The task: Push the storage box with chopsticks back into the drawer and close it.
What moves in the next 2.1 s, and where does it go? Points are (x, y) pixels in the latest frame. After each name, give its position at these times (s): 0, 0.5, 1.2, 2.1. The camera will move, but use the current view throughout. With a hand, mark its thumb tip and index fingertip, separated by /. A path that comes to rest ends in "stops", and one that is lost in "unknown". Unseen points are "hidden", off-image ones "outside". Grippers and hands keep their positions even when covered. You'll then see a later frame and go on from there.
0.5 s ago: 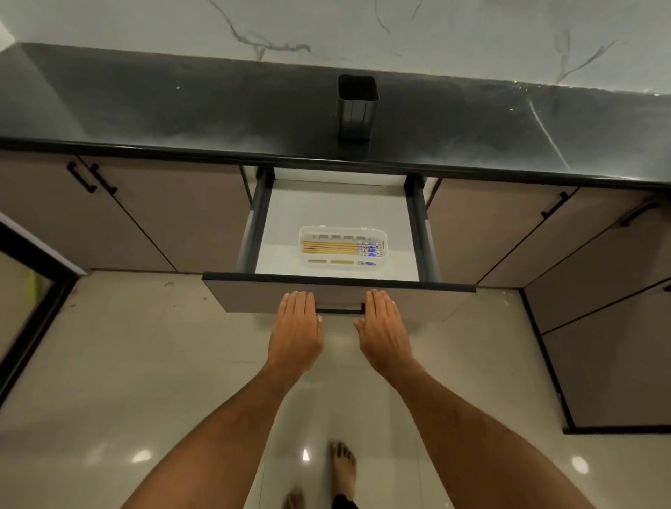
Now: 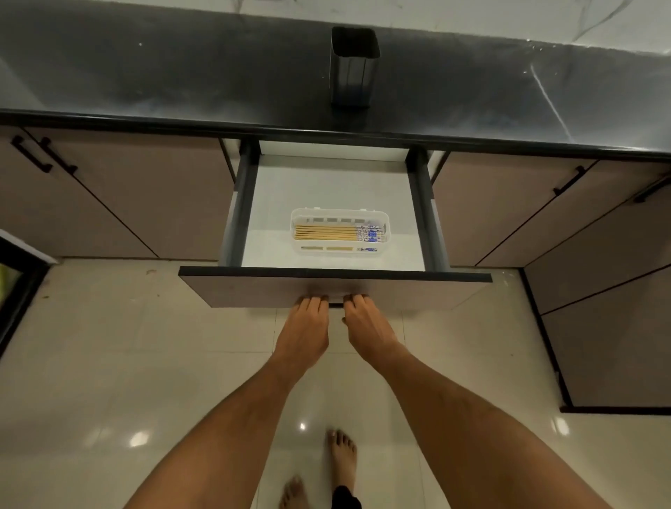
kitchen drawer with black handle: (335, 285) (334, 273) (334, 209) (335, 175)
left hand: (322, 326)/(325, 308) (319, 303)/(332, 279) (320, 243)/(327, 232) (329, 215)/(333, 192)
right hand: (347, 319)/(345, 305) (348, 303)/(341, 292) (344, 230)/(339, 227) (341, 191)/(339, 180)

